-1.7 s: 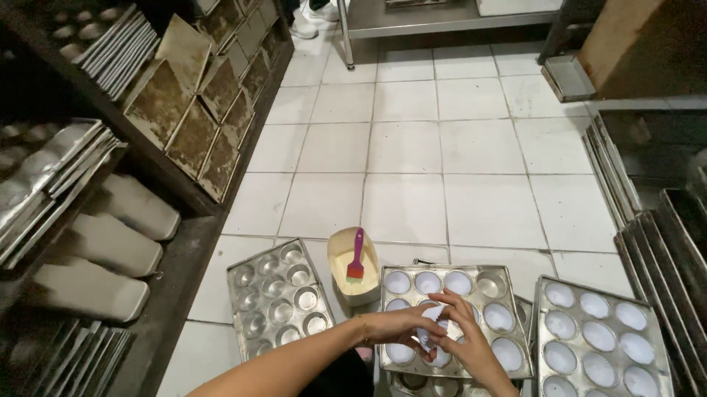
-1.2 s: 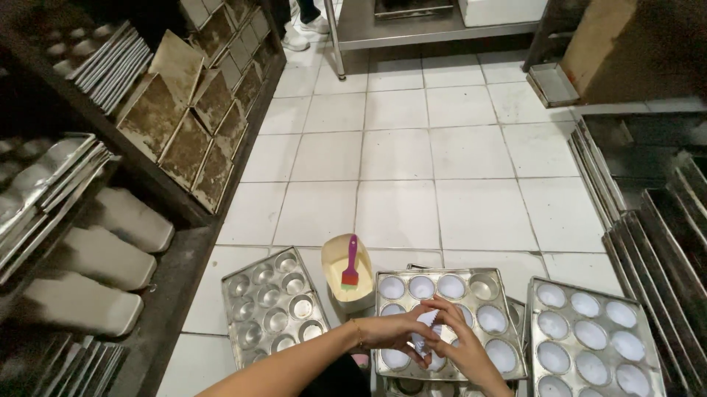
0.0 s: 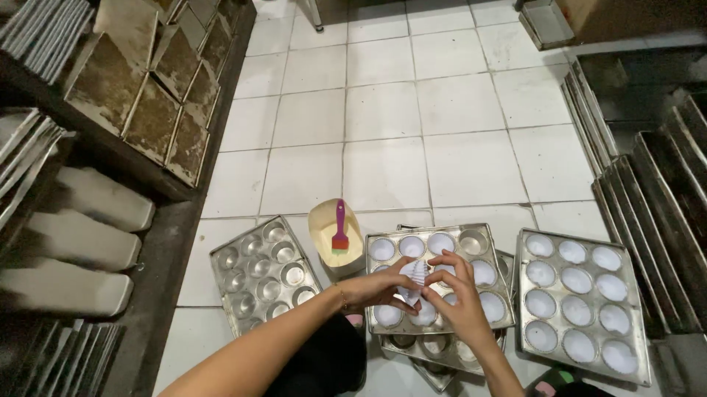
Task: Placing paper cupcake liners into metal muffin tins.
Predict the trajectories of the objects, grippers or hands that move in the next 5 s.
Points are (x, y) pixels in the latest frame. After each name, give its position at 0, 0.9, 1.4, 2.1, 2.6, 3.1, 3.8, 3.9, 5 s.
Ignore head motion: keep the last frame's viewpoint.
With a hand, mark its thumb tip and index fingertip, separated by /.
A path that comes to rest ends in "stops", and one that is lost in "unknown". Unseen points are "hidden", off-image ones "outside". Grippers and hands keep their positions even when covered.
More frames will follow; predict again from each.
stack of white paper liners: (412, 280) (373, 267) (378, 267) (368, 262) (366, 261) (367, 256) (367, 259) (367, 259) (356, 256)
metal twelve-cup muffin tin: (435, 278) (435, 278) (435, 278) (435, 278) (435, 278) (435, 278) (435, 278) (435, 278) (421, 273)
left hand: (415, 287)/(422, 262) (387, 268)/(374, 254) (385, 262)/(385, 259) (372, 251)/(369, 250) (369, 247)/(367, 247) (370, 244)/(367, 241) (369, 244)/(364, 241) (368, 244)/(363, 241) (357, 243)/(354, 241)
right hand: (424, 292)/(427, 287) (476, 259)/(465, 247) (479, 251)/(476, 231) (457, 256)/(459, 244) (456, 265)/(451, 258) (480, 283)/(471, 270) (441, 265)/(430, 248) (435, 262)/(428, 247) (491, 271)/(499, 271)

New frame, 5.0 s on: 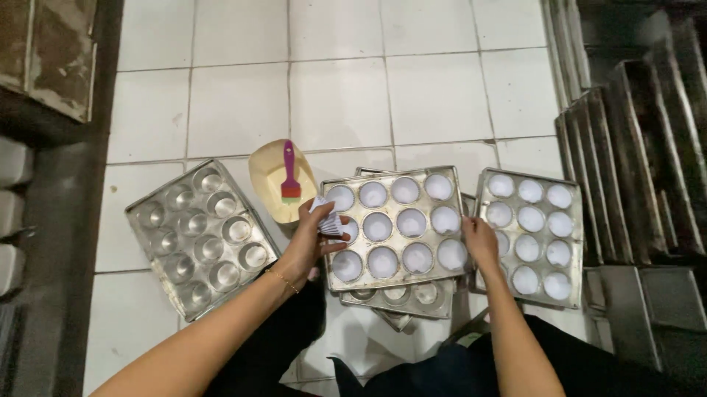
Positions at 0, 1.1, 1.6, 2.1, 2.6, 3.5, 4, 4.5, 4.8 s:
stack of white paper liners: (327, 218) (378, 228) (381, 228) (418, 273) (406, 273) (361, 234) (387, 242) stops
metal twelve-cup muffin tin: (395, 225) (551, 242) (539, 235) stops
white paper cupcake liner: hidden hidden hidden hidden hidden (422, 242) (413, 273) (424, 264) (422, 262)
left hand: (328, 205)/(323, 198) (375, 216)/(381, 219) (374, 211)/(386, 217) (418, 249)/(433, 272) (408, 253)/(423, 278) (374, 220)/(376, 220) (410, 257)/(394, 242) (406, 256)/(402, 245) (406, 255)/(402, 245)
right hand: (464, 217)/(472, 216) (536, 302)/(530, 303) (527, 293)/(534, 304) (402, 285)/(409, 263) (400, 287)/(392, 261) (430, 250)/(438, 251) (406, 271)/(411, 263) (405, 265)/(415, 252) (410, 266)/(414, 256)

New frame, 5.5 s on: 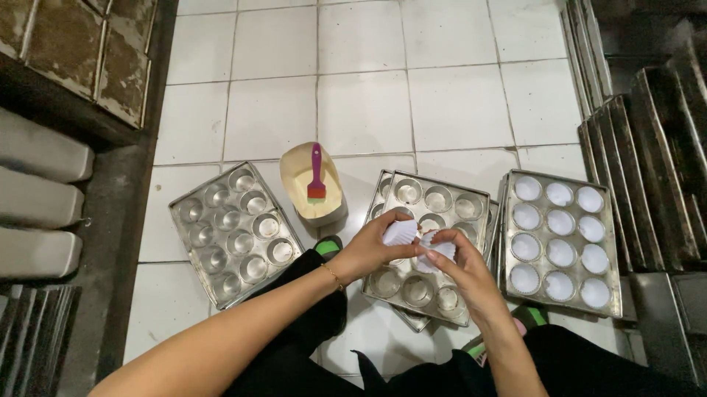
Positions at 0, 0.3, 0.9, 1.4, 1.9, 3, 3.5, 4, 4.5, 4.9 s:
stack of white paper liners: (400, 233) (401, 234) (397, 234) (393, 225) (367, 195) (392, 265) (390, 271) (385, 239) (361, 205) (366, 208)
white paper cupcake liner: (435, 250) (433, 255) (432, 253) (426, 244) (412, 246) hidden hidden (385, 278) stops
white paper cupcake liner: hidden hidden hidden hidden hidden hidden hidden (404, 248) (423, 264) (423, 286)
left hand: (421, 251)/(413, 227) (420, 253)/(410, 225) (418, 251)/(414, 226) (413, 237)/(403, 221) (392, 205)/(369, 187) (402, 237)/(406, 230) (407, 246)/(418, 260) (403, 249)/(413, 221) (377, 199)/(365, 194) (384, 202)/(371, 197)
right hand: (430, 256)/(432, 243) (420, 263)/(429, 247) (438, 251)/(436, 246) (428, 261)/(434, 254) (413, 267)/(414, 261) (385, 270)/(391, 257) (388, 277)/(386, 263) (407, 263)/(411, 260) (430, 273)/(432, 266) (424, 306)/(418, 290)

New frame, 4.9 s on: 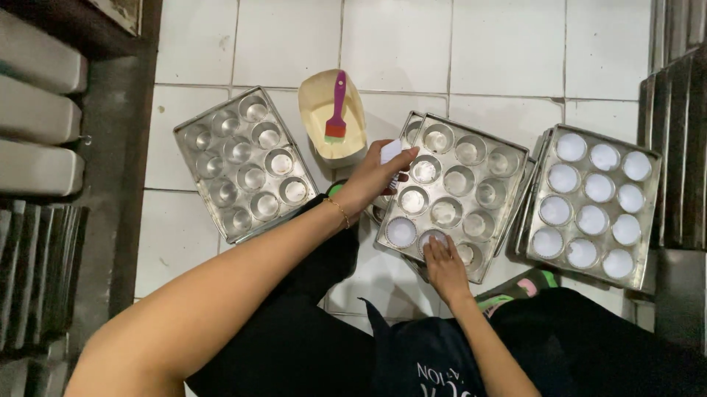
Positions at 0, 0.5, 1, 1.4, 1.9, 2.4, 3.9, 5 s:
stack of white paper liners: (391, 157) (407, 193) (425, 230) (419, 229) (424, 203) (427, 197) (394, 184) (407, 204)
white paper cupcake liner: hidden hidden hidden hidden (446, 211) (463, 208) (462, 258) hidden
left hand: (416, 152)/(397, 144) (420, 163)/(406, 158) (442, 206)/(445, 204) (450, 214)/(455, 231) (445, 202)/(445, 188) (450, 212)/(441, 204) (422, 161)/(413, 163) (424, 182)/(422, 167)
right hand: (432, 261)/(428, 246) (436, 255)/(434, 232) (417, 236)/(421, 204) (424, 239)/(421, 216) (460, 219)/(456, 216) (451, 222)/(465, 223) (473, 258)/(476, 258) (434, 261)/(428, 235)

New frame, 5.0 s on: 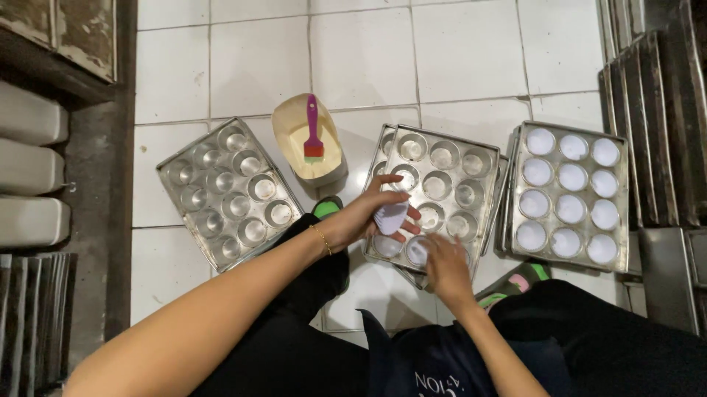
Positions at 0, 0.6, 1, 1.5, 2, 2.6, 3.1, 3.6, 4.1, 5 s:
stack of white paper liners: (390, 215) (411, 237) (412, 236) (412, 234) (410, 234) (411, 213) (404, 205) (403, 205) (394, 201) (364, 184)
white paper cupcake liner: hidden hidden hidden hidden hidden (431, 216) (447, 216) (436, 232) (433, 221) (395, 208)
left hand: (402, 192)/(401, 178) (423, 233)/(412, 197) (425, 242)/(414, 186) (424, 235)/(413, 190) (425, 237)/(416, 191) (431, 226)/(421, 175) (428, 219)/(418, 207) (424, 223)/(416, 201) (419, 214)/(411, 202) (378, 163)/(360, 166)
right hand: (427, 268)/(418, 243) (399, 250)/(405, 237) (404, 251)/(418, 245) (408, 250)/(404, 231) (411, 249)/(406, 232) (445, 231)/(432, 222) (432, 233)/(443, 235) (431, 233)/(434, 225) (467, 221)/(453, 210) (397, 231)/(392, 215)

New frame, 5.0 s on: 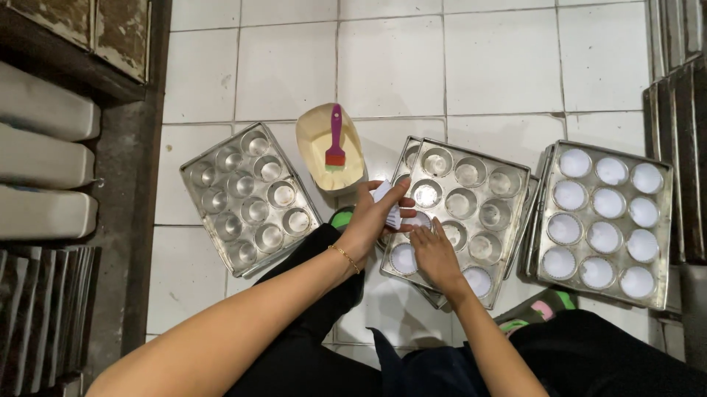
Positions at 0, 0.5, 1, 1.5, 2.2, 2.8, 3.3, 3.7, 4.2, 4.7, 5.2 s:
stack of white paper liners: (388, 203) (407, 227) (429, 254) (429, 255) (425, 247) (424, 242) (421, 227) (392, 204) (391, 207) (424, 244) (421, 252)
white paper cupcake liner: hidden hidden hidden hidden hidden hidden (448, 237) (468, 236) (449, 233) (452, 240) (457, 253)
left hand: (404, 184)/(385, 183) (413, 192)/(417, 207) (445, 239)/(446, 215) (448, 240)/(450, 229) (443, 235)/(433, 205) (445, 238)/(430, 199) (441, 236)/(437, 196) (408, 198)/(390, 176) (407, 197)/(386, 180) (433, 227)/(420, 195) (437, 236)/(433, 200)
right hand: (418, 247)/(413, 231) (453, 225)/(454, 216) (421, 264)/(427, 246) (426, 266)/(425, 241) (423, 259)/(428, 238) (433, 251)/(434, 241) (447, 248)/(446, 248) (472, 247)/(471, 238) (449, 260)/(443, 237) (414, 257)/(418, 237) (428, 261)/(428, 249)

